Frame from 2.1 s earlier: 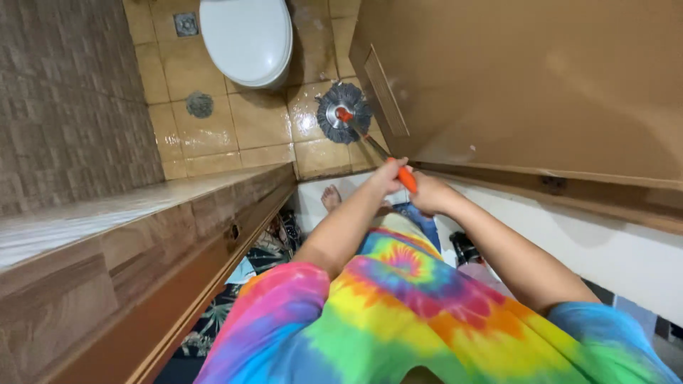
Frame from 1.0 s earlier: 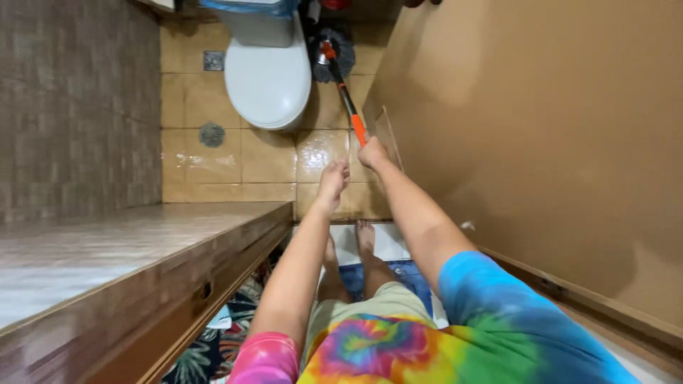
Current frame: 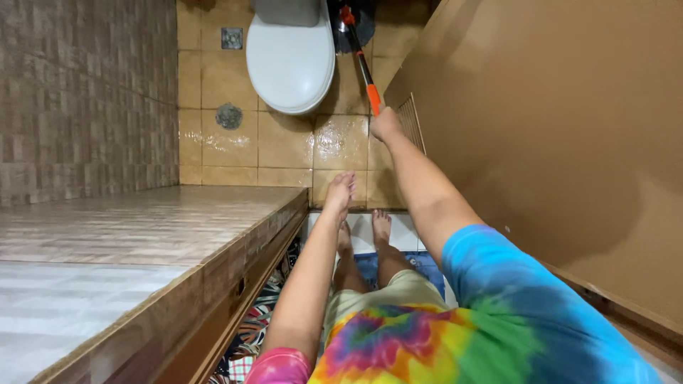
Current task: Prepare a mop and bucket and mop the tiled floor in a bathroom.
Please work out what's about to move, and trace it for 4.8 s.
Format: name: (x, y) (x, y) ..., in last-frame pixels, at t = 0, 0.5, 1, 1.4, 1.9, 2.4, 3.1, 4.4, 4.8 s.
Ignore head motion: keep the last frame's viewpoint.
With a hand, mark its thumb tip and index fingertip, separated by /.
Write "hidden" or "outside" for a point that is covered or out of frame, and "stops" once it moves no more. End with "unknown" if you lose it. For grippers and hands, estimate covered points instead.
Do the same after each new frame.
spin mop with orange handle and grey head: (360, 54) (377, 132) (370, 59) (385, 117) (382, 178) (317, 154) (330, 149) (265, 137) (235, 141)
left hand: (350, 171)/(354, 169) (364, 167)/(367, 172) (358, 170)/(361, 168) (377, 175)/(381, 175) (435, 221)/(440, 203) (367, 171)/(366, 166) (400, 163)/(395, 147) (325, 120)/(324, 118) (292, 127)/(294, 125)
right hand: (377, 116)/(379, 108) (411, 208)/(413, 186) (392, 116)/(389, 103) (419, 188)/(415, 167) (470, 247)/(458, 216) (396, 188)/(373, 172) (435, 163)/(405, 151) (345, 117)/(328, 111) (308, 125)/(294, 125)

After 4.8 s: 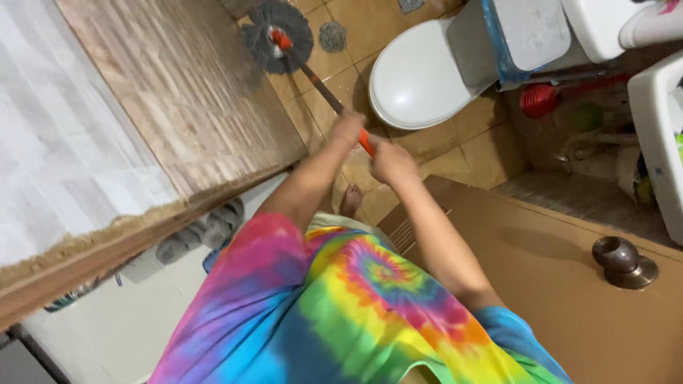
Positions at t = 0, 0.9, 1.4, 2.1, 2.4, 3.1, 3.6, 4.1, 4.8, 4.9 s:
spin mop with orange handle and grey head: (315, 79) (339, 58) (375, 98) (375, 89) (371, 64) (386, 53) (388, 10) (385, 57) (395, 123) (366, 164)
left hand: (359, 123)/(361, 123) (368, 115)/(370, 103) (399, 151)/(407, 133) (403, 132)/(394, 124) (386, 109)/(386, 101) (391, 92)/(396, 86) (368, 89)/(385, 69) (387, 115)/(396, 100) (414, 127)/(407, 105) (409, 129)/(401, 112)
right hand: (377, 160)/(368, 142) (383, 143)/(383, 129) (418, 170)/(420, 159) (396, 153)/(399, 144) (384, 132)/(385, 124) (384, 110)/(388, 111) (374, 86)/(380, 81) (386, 119)/(389, 116) (412, 133)/(421, 118) (400, 124)/(407, 113)

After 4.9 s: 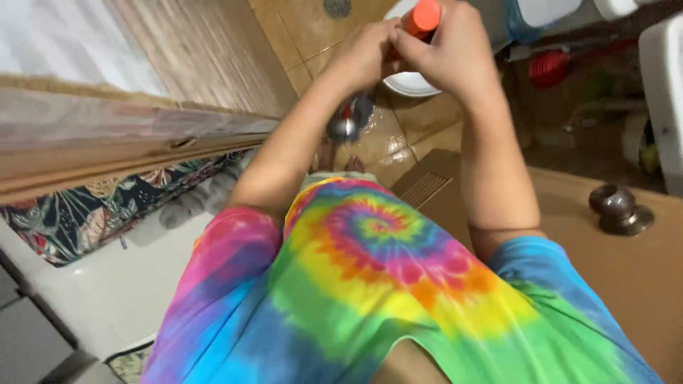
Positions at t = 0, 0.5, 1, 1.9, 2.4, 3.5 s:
spin mop with orange handle and grey head: (361, 101) (356, 103) (339, 101) (358, 104) (379, 138) (321, 348)
left hand: (406, 68)/(398, 49) (399, 55)/(382, 22) (359, 22)/outside (363, 90)/(365, 79) (365, 115)/(372, 97) (318, 294)/(341, 287)
right hand: (395, 47)/(403, 38) (377, 15)/(393, 7) outside (353, 69)/(362, 69) (385, 117)/(388, 132) outside

